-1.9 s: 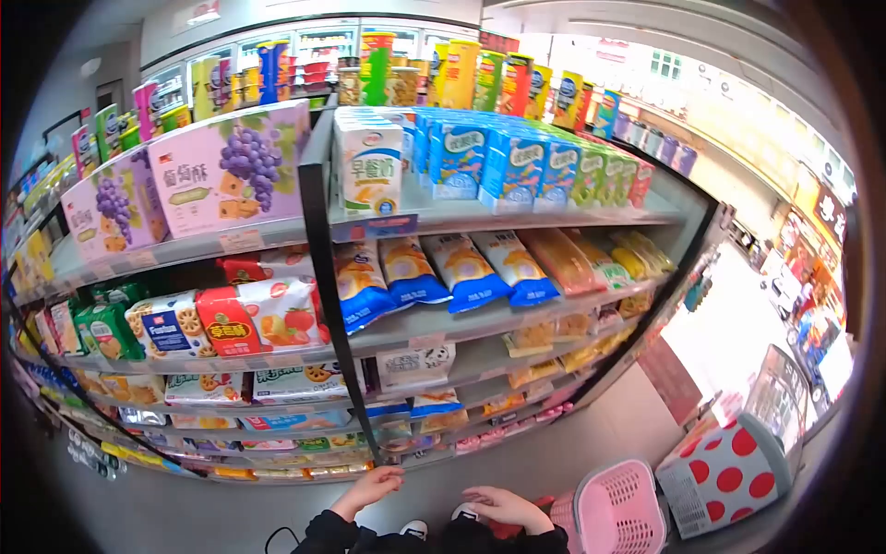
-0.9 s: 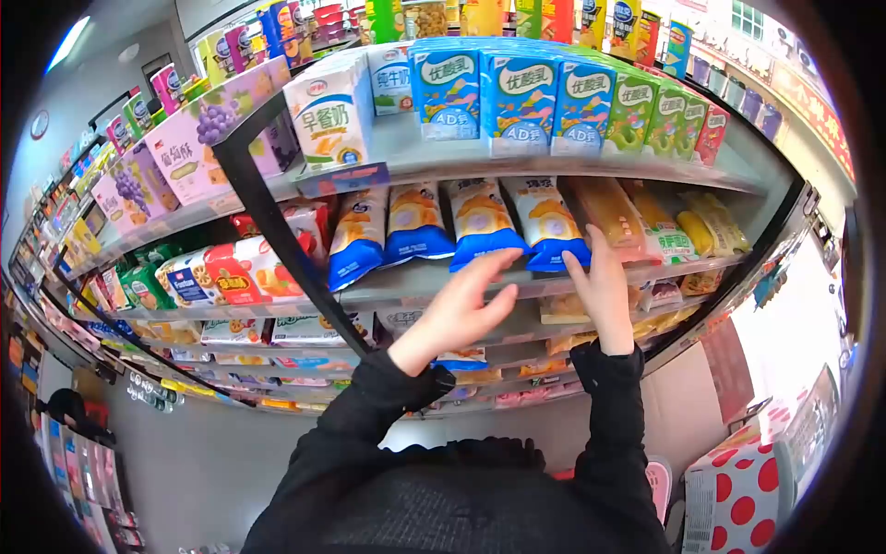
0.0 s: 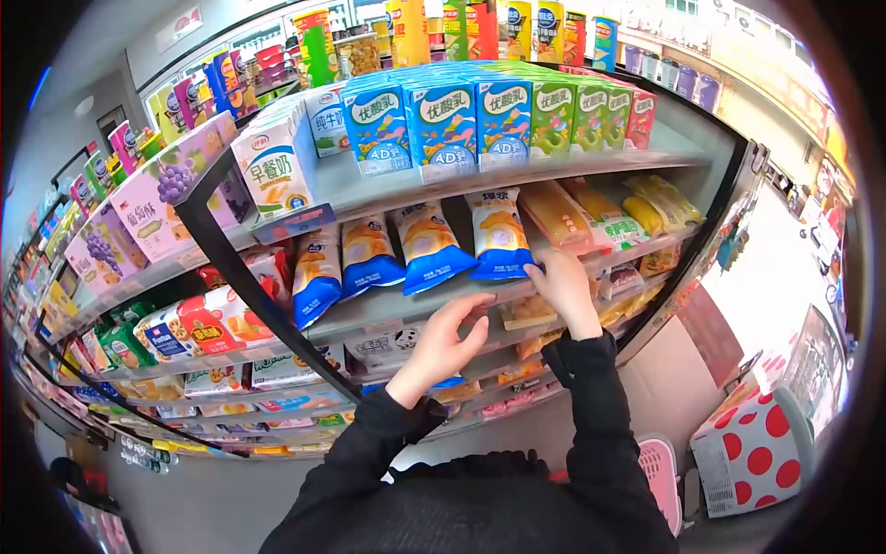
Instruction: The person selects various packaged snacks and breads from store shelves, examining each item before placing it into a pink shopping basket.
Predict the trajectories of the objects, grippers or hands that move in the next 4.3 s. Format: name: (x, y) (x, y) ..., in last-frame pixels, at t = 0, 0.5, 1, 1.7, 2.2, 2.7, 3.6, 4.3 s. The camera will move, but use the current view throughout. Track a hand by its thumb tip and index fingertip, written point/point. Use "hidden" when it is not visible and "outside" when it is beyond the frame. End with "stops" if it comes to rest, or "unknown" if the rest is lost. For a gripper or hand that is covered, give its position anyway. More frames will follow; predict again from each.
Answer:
blue and white bread packet: (498, 235) (517, 331) (550, 487) (636, 493) (628, 480) (608, 491) hidden (687, 456)
long bread in clear pink wrapper: (559, 217) (559, 217) (559, 217) (559, 217) (559, 217) (559, 217) (560, 223) (636, 359)
left hand: (485, 325)/(488, 297) (492, 337)/(522, 323) (545, 496)/(554, 484) (636, 500)/(629, 493) (617, 485)/(619, 477) (623, 433)/(624, 426) (571, 265)/(551, 224) (636, 372)/(634, 345)
right hand: (529, 267)/(538, 264) (576, 381)/(578, 371) (544, 520)/(547, 500) (634, 506)/(627, 501) (618, 481)/(610, 481) (621, 482)/(623, 476) (597, 243)/(605, 237) (636, 431)/(644, 430)

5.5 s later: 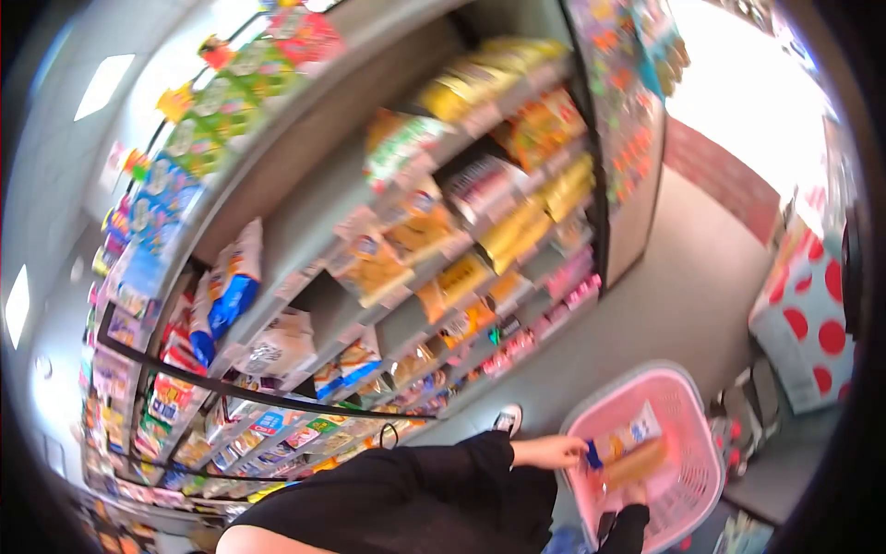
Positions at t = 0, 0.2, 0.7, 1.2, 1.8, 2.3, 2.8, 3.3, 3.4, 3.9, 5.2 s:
triangular pizza bread packet: (401, 144) (401, 144) (401, 144) (396, 142) (397, 136) (331, 176) (449, 284) (609, 493) (623, 500) (640, 500) hidden
left hand: (576, 460)/(586, 451) (559, 451)/(572, 439) (341, 226)/(352, 201) (326, 208)/(318, 177) (323, 209)/(317, 179) (276, 191)/(293, 182) (402, 343)/(443, 290) (593, 510)/(611, 502) (608, 507)/(621, 500) (614, 493)/(620, 487) (369, 170)/(381, 145)
right hand: (625, 482)/(627, 474) (628, 469)/(631, 464) (453, 234)/(456, 208) (352, 185)/(356, 141) (369, 161)/(362, 150) (274, 222)/(268, 214) (467, 390)/(517, 349) (608, 515)/(614, 503) (624, 517)/(627, 508) (648, 492)/(659, 489) (441, 116)/(461, 120)

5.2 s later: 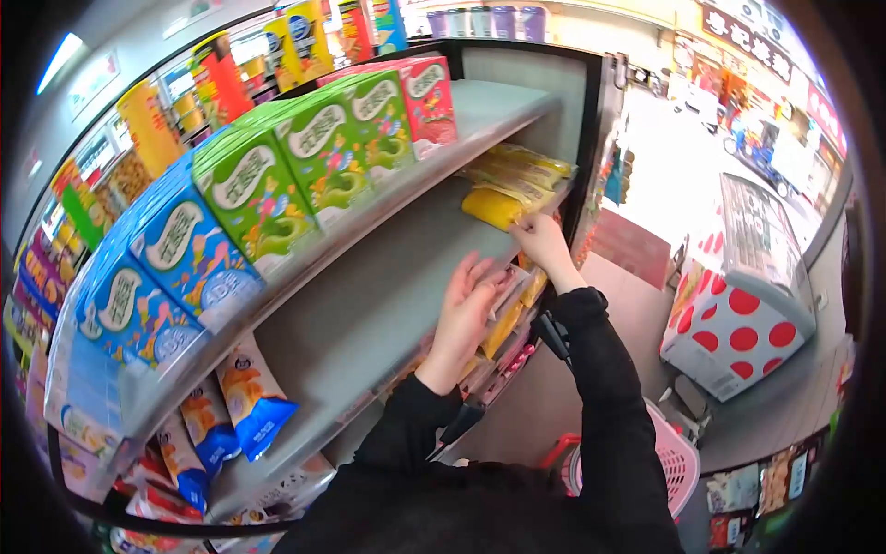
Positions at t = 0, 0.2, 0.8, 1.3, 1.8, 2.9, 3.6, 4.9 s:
small yellow cake packet: (494, 209) (511, 225) (636, 406) (632, 460) (593, 449) hidden hidden (592, 451)
long yellow snack packet: (514, 181) (514, 181) hidden hidden hidden (509, 179) (532, 267) (650, 484)
left hand: (490, 282)/(476, 253) (491, 268)/(499, 255) (624, 410)/(621, 396) (610, 464)/(606, 453) (552, 471)/(552, 463) (494, 254)/(471, 225) (535, 271)/(542, 258) (648, 495)/(646, 495)
right hand: (511, 228)/(521, 233) (520, 240)/(521, 246) (628, 444)/(626, 435) (624, 463)/(619, 460) (583, 459)/(590, 452) (517, 206)/(533, 184) (563, 304)/(572, 268) (638, 498)/(639, 492)

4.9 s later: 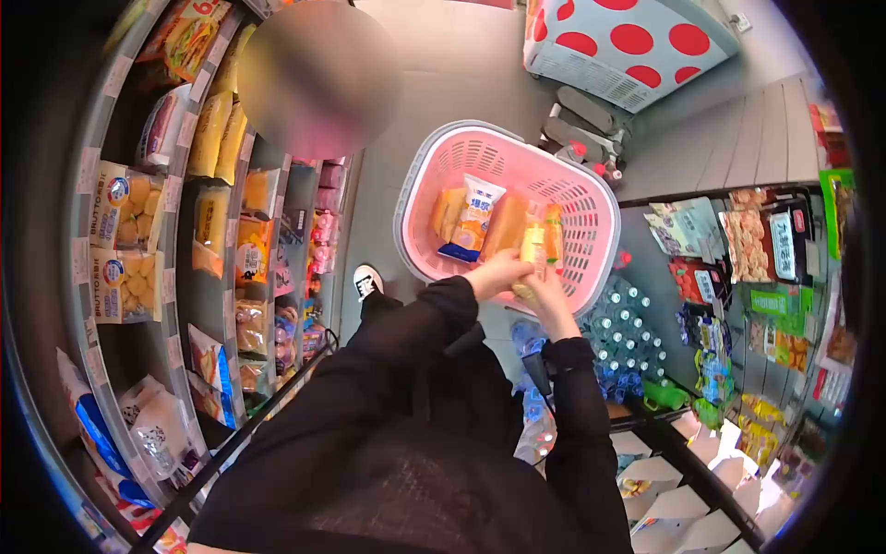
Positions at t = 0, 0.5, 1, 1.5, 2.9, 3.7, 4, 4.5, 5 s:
white packet with black cartoon print: (159, 432) (159, 432) (159, 432) (159, 432) (227, 421) (468, 198) (454, 212) stops
left hand: (533, 265)/(536, 262) (513, 253)/(511, 247) (344, 308)/(352, 289) (217, 408)/(211, 389) (260, 433)/(239, 392) (446, 236)/(440, 225) (384, 279)/(386, 267) (207, 327)/(208, 309) (130, 325)/(123, 321)
right hand: (518, 273)/(521, 260) (530, 253)/(541, 237) (487, 243)/(483, 232) (213, 393)/(200, 374) (215, 435)/(210, 423) (495, 225)/(491, 215) (470, 230)/(469, 224) (408, 199)/(410, 173) (131, 279)/(115, 250)

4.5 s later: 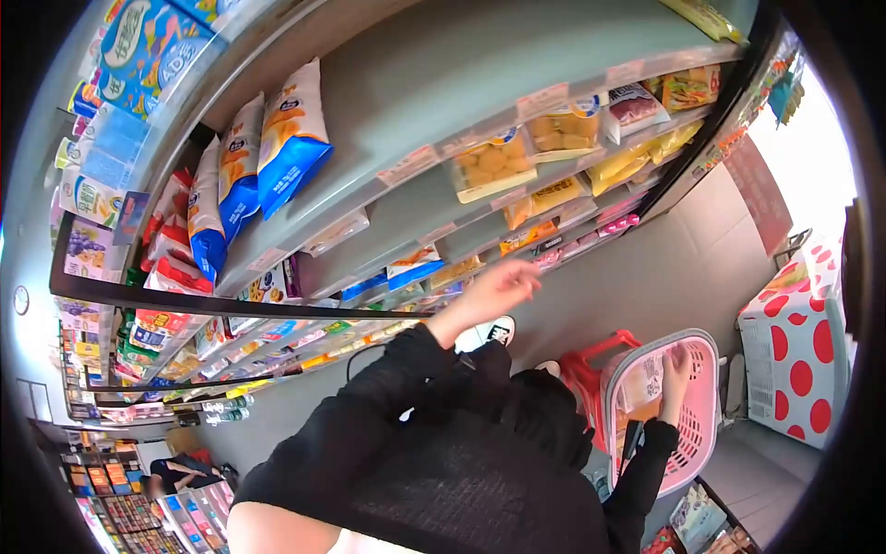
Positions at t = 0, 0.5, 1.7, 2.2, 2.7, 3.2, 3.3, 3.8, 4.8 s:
pouch of round biscuits: (491, 165) (496, 174) (613, 345) (666, 420) (652, 372) (657, 380) (677, 382) (689, 379) (677, 374)
left hand: (529, 286)/(539, 273) (444, 172)/(438, 157) (590, 343)/(596, 337) (666, 410)/(666, 402) (644, 395)/(649, 383) (650, 395)/(655, 380) (671, 382)/(678, 361) (697, 363)/(698, 361) (665, 378)/(673, 368)
right hand: (664, 357)/(677, 343) (517, 164)/(535, 128) (638, 388)/(647, 380) (679, 440)/(679, 435) (672, 388)/(672, 383) (676, 399)/(676, 398) (685, 402)/(685, 402) (690, 397)/(694, 394) (660, 420)/(673, 409)

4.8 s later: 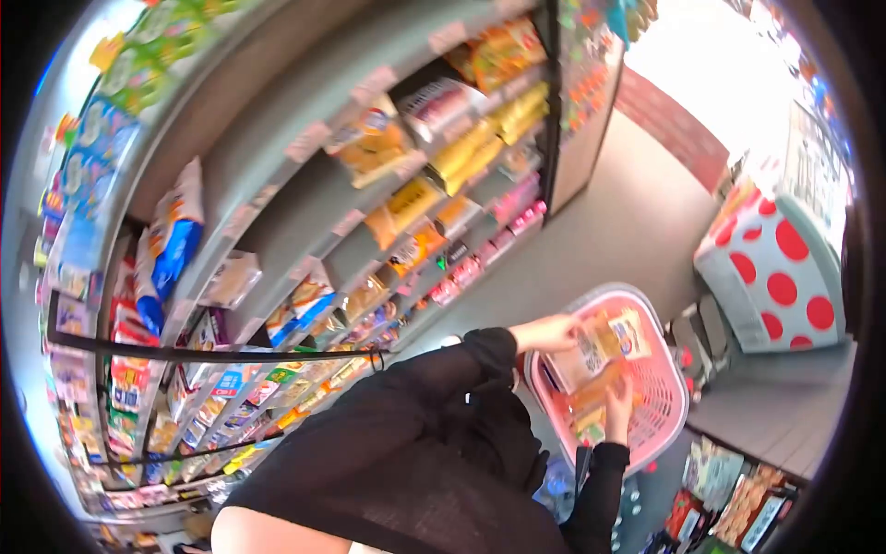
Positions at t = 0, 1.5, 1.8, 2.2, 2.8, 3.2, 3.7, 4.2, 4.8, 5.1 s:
blueberry bread packet: (438, 105) (445, 100) (494, 129) (573, 348) (621, 403) (620, 384) (628, 383) (625, 372) (622, 356) (622, 356)
orange burger packet: (503, 53) (503, 53) (503, 53) (503, 53) (503, 53) (503, 53) (503, 53) (505, 55) (511, 61) (502, 97)
left hand: (571, 342)/(582, 329) (422, 169)/(418, 140) (444, 159)/(474, 166) (565, 335)/(576, 325) (600, 379)/(595, 370) (545, 364)/(553, 356) (518, 284)/(530, 273) (472, 71)/(472, 67) (483, 57)/(485, 57) (468, 115)/(468, 114)
right hand: (607, 388)/(621, 373) (477, 83)/(479, 81) (546, 145)/(544, 141) (592, 399)/(601, 381) (629, 410)/(632, 405) (631, 387)/(641, 383) (640, 353)/(643, 343) (529, 132)/(540, 114) (532, 138)/(540, 127) (580, 159)/(574, 157)

